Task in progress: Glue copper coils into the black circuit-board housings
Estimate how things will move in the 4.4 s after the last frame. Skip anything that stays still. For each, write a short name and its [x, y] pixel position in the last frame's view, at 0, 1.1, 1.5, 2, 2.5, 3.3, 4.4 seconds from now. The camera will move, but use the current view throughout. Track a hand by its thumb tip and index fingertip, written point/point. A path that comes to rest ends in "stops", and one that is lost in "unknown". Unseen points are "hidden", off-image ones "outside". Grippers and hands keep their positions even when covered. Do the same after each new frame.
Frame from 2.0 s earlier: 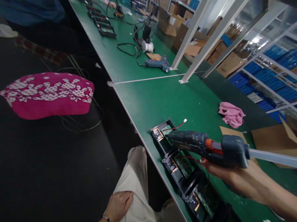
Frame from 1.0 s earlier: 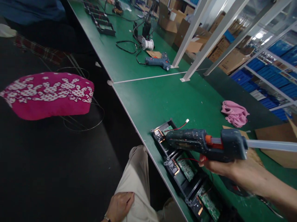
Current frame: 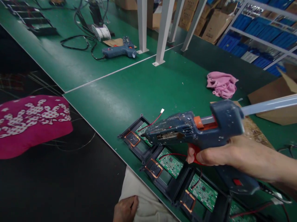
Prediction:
dark blue hot glue gun with orange trigger: [207, 133] [177, 132] [204, 136] [290, 177] [292, 205] [218, 179] outside
right hand: [200, 159]/[191, 158] [176, 152]/[176, 154] [198, 164]/[192, 162] [277, 211]/[262, 207] outside [228, 214]/[230, 217] outside

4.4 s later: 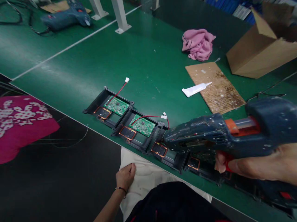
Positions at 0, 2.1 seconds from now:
dark blue hot glue gun with orange trigger: [241, 139] [291, 180]
right hand: [227, 163]/[221, 165] [295, 209]/[278, 203]

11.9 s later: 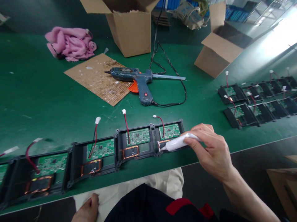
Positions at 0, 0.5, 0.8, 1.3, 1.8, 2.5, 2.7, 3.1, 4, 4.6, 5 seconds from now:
white glue tube: [180, 142] [167, 152] [194, 145] [133, 154] [129, 154] [129, 157] [130, 156] [135, 154] [111, 170] [94, 173] [67, 181]
right hand: [186, 139]/[183, 143] [175, 154]/[168, 153] [201, 147]/[195, 141] [142, 154]/[134, 150] [138, 152]/[131, 152] [138, 155]/[131, 155] [139, 153]/[134, 153] [143, 149]/[139, 149] [120, 170]/[114, 169] [103, 173]/[98, 164] [81, 178]/[66, 178]

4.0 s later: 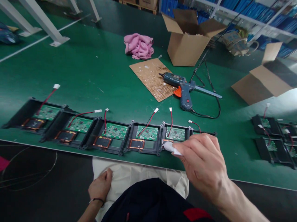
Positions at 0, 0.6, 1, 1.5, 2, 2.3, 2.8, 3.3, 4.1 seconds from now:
white glue tube: [171, 148] [163, 145] [142, 144] [141, 143] [140, 145] [141, 144] [143, 144] [143, 144] [145, 140]
right hand: [179, 150]/[172, 148] [170, 147]/[167, 139] [151, 145]/[144, 141] [149, 143]/[142, 140] [149, 146]/[142, 146] [149, 144]/[143, 142] [151, 140]/[146, 139] [151, 141]/[147, 139] [150, 140]/[151, 134]

